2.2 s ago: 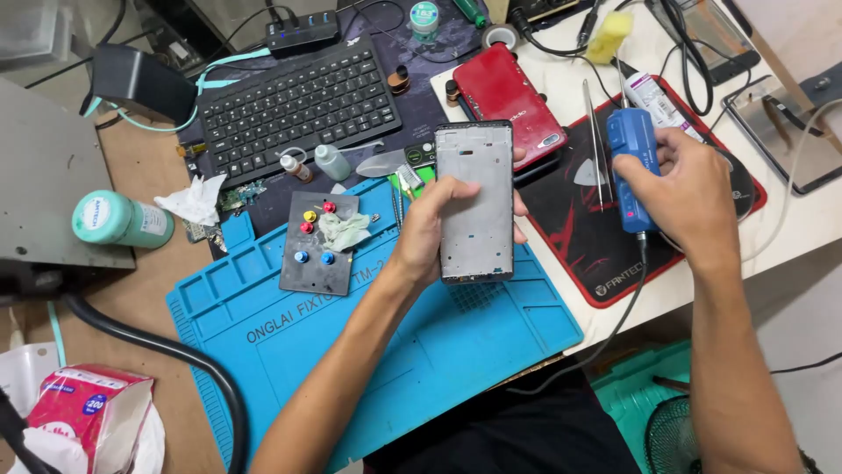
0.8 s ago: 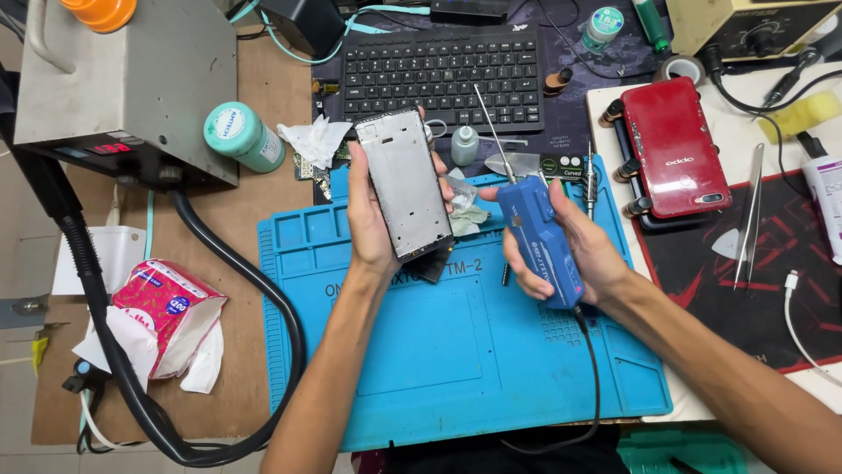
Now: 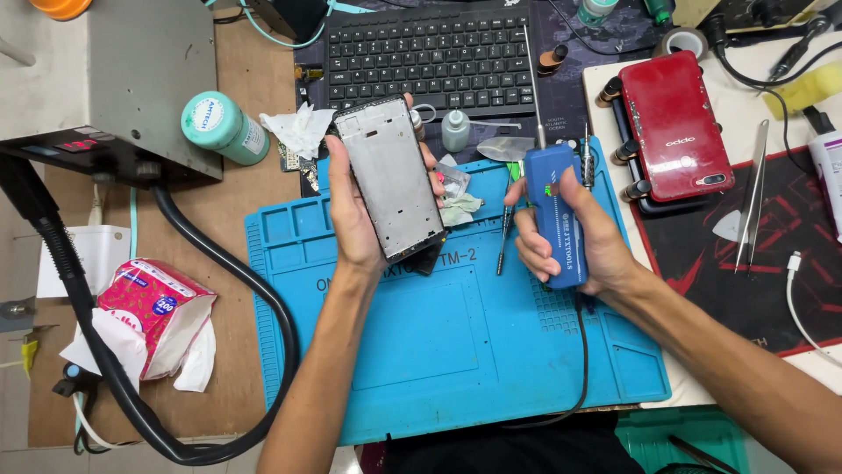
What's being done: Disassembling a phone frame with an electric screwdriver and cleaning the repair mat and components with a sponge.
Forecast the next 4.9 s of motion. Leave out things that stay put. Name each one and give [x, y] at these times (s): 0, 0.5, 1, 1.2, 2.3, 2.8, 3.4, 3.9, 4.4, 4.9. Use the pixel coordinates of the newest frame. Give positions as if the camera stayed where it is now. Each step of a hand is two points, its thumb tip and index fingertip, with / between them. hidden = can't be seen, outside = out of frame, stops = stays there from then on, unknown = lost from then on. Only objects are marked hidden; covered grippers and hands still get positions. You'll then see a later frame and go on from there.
silver phone frame with black edges: [389, 179] [392, 179] [386, 178] [380, 176] [376, 143] [391, 144] [379, 143] stops
blue electric screwdriver: [556, 216] [552, 217] [538, 232] [535, 240] [542, 252] [539, 253] [542, 238] [566, 222] [555, 222] [544, 249]
left hand: [325, 139]/[412, 99] [331, 140]/[417, 102] [330, 144]/[411, 101] [319, 141]/[413, 117] [333, 134]/[398, 108] [351, 136]/[414, 117] [335, 134]/[400, 106] [339, 133]/[407, 106] [344, 133]/[410, 107] [330, 135]/[406, 109]
right hand: [568, 169]/[501, 196] [536, 207]/[503, 203] [550, 186]/[491, 213] [538, 200]/[484, 213] [512, 280]/[525, 240] [511, 279]/[525, 241] [535, 221]/[499, 210] [592, 145]/[532, 217] [537, 196]/[520, 198] [548, 203]/[504, 240]

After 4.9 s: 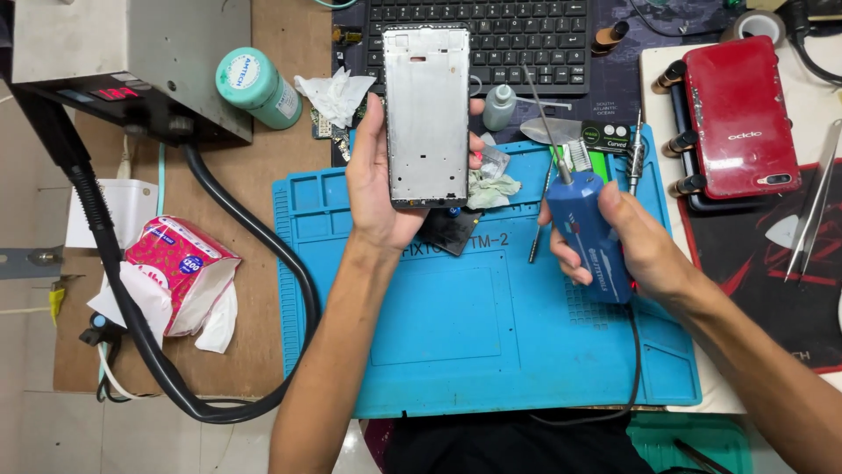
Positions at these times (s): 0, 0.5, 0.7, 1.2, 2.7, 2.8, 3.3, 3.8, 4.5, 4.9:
silver phone frame with black edges: [428, 116] [430, 111] [427, 110] [408, 102] [442, 125] [440, 126] [433, 121] [438, 126] [485, 146] [502, 151]
blue electric screwdriver: [589, 237] [575, 256] [564, 267] [545, 279] [539, 272] [540, 274] [539, 273] [542, 271] [561, 254] [575, 247]
left hand: [376, 99]/[456, 77] [374, 98]/[461, 85] [368, 97]/[464, 89] [341, 103]/[460, 97] [388, 117]/[489, 123] [384, 117]/[485, 115] [379, 114]/[480, 120] [386, 116]/[478, 114] [438, 143]/[516, 147] [459, 150]/[533, 154]
right hand: [603, 188]/[544, 226] [574, 213]/[529, 254] [555, 243]/[518, 258] [519, 266]/[526, 288] [517, 261]/[523, 278] [516, 262]/[525, 280] [513, 263]/[525, 282] [519, 257]/[517, 277] [550, 228]/[524, 243] [566, 218]/[531, 230]

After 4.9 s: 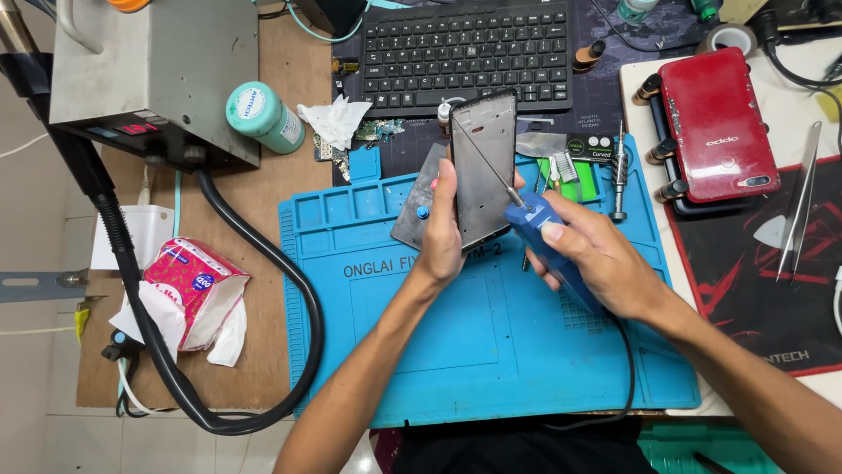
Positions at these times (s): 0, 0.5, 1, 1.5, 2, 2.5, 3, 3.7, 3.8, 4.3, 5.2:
silver phone frame with black edges: [483, 166] [453, 154] [428, 192] [437, 213] stops
blue electric screwdriver: [555, 253] [563, 243] [584, 217] [571, 236] [584, 258] [597, 263] [613, 255] [600, 248] [598, 247] [593, 232] [584, 241]
left hand: [445, 167]/[514, 168] [411, 151]/[480, 144] [423, 182]/[422, 154] [423, 171]/[413, 175] [464, 186]/[446, 187] [448, 205]/[429, 210] [391, 178]/[383, 192] [462, 183]/[443, 177] [451, 177]/[420, 183] [444, 205]/[432, 179] [408, 166]/[395, 172]
right hand: [543, 225]/[516, 239] [562, 218]/[520, 212] [589, 170]/[532, 185] [558, 198]/[518, 212] [550, 233]/[538, 259] [557, 251]/[556, 274] [585, 247]/[575, 268] [565, 231]/[572, 260] [567, 229]/[571, 258] [574, 200]/[553, 221] [563, 209]/[543, 228]

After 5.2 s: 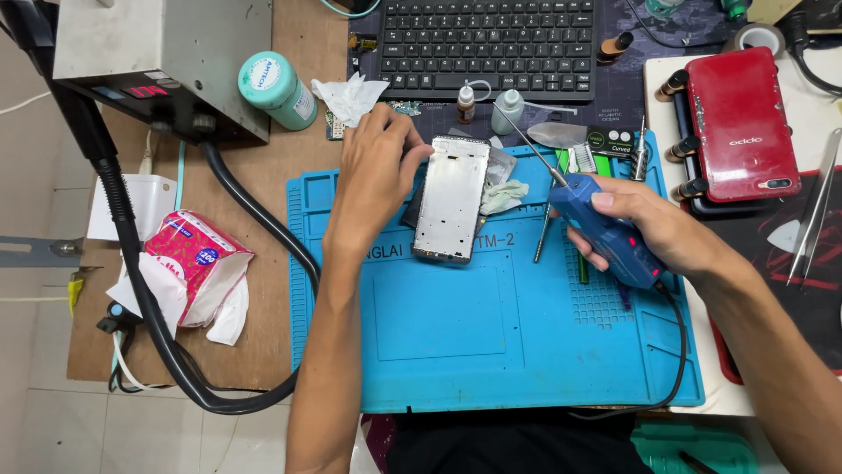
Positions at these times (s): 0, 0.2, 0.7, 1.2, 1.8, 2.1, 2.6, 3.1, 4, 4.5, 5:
blue electric screwdriver: [606, 232] [608, 230] [609, 227] [609, 229] [592, 246] [603, 244] [640, 215] outside outside outside outside
left hand: [428, 147]/[414, 152] [466, 196]/[430, 159] [454, 185]/[446, 172] [416, 142]/[396, 152] [508, 164]/[504, 169] [484, 134]/[486, 136] [488, 128]/[504, 147] [747, 249]/[743, 255] [799, 278]/[818, 248] [478, 181]/[460, 151] [478, 199]/[463, 159]
right hand: [589, 198]/[563, 217] [590, 195]/[562, 216] [593, 196]/[570, 214] [592, 193]/[563, 213] [570, 224]/[553, 234] [578, 222]/[551, 233] [612, 172]/[573, 174] [827, 234]/outside outside [607, 227]/[609, 185] [520, 229]/[519, 208]

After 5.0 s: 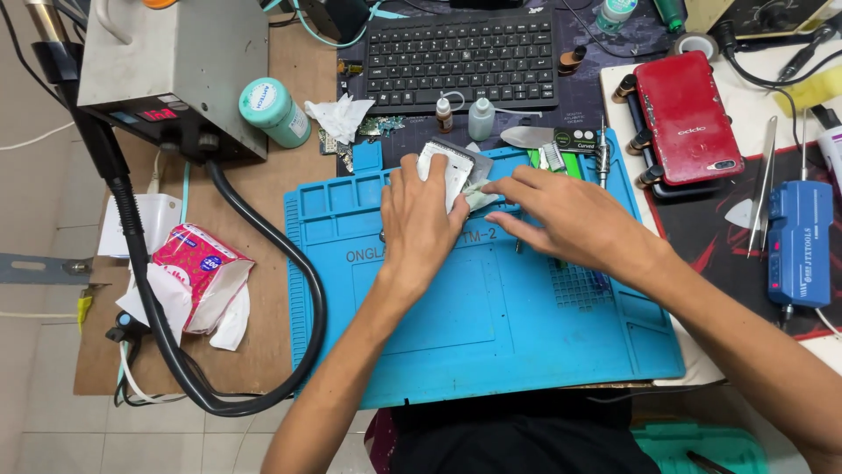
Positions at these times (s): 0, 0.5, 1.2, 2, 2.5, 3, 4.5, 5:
silver phone frame with black edges: [437, 191] [504, 204] outside outside outside outside hidden hidden
dark gray fixture plate: [468, 178] [468, 178] [468, 178] [468, 178] [468, 178] [468, 178] [442, 195] [444, 208]
crumpled pale green wipe: [479, 196] [479, 196] [479, 196] [479, 196] [479, 196] [479, 196] [478, 180] [481, 170]
left hand: [457, 198]/[441, 163] [527, 238]/[549, 190] [775, 228]/outside outside outside [817, 242]/outside [362, 136]/[375, 121] [317, 158]/[338, 137]
right hand: [493, 217]/[492, 201] [542, 241]/[538, 157] [822, 261]/outside outside outside outside [482, 159]/[479, 153] [392, 142]/[389, 131]

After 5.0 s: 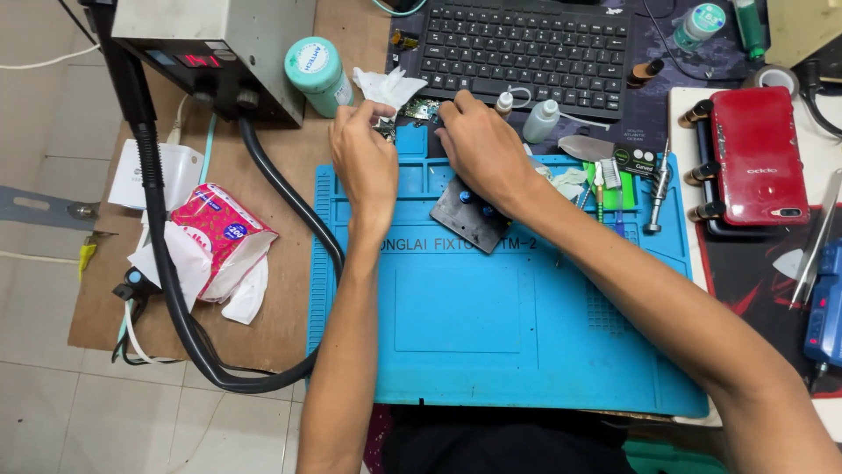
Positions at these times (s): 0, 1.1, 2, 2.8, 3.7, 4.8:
dark gray fixture plate: [476, 205] [476, 205] [476, 205] [485, 195] stops
small green circuit board: [421, 111] [415, 109] [498, 164] [554, 171] [550, 169] [566, 159]
blue magnetic pin: [487, 211] [487, 211] [487, 211] [487, 211] [514, 193] [520, 197]
left hand: [364, 134]/[391, 116] [383, 111]/[406, 104] [505, 141]/[503, 123] [486, 169]/[491, 151] [525, 204]/[503, 158] [523, 214]/[526, 156]
right hand: [445, 130]/[445, 118] [424, 120]/[434, 111] [508, 179]/[508, 135] [557, 179]/[549, 156] [556, 178]/[548, 155] [571, 172]/[569, 147]

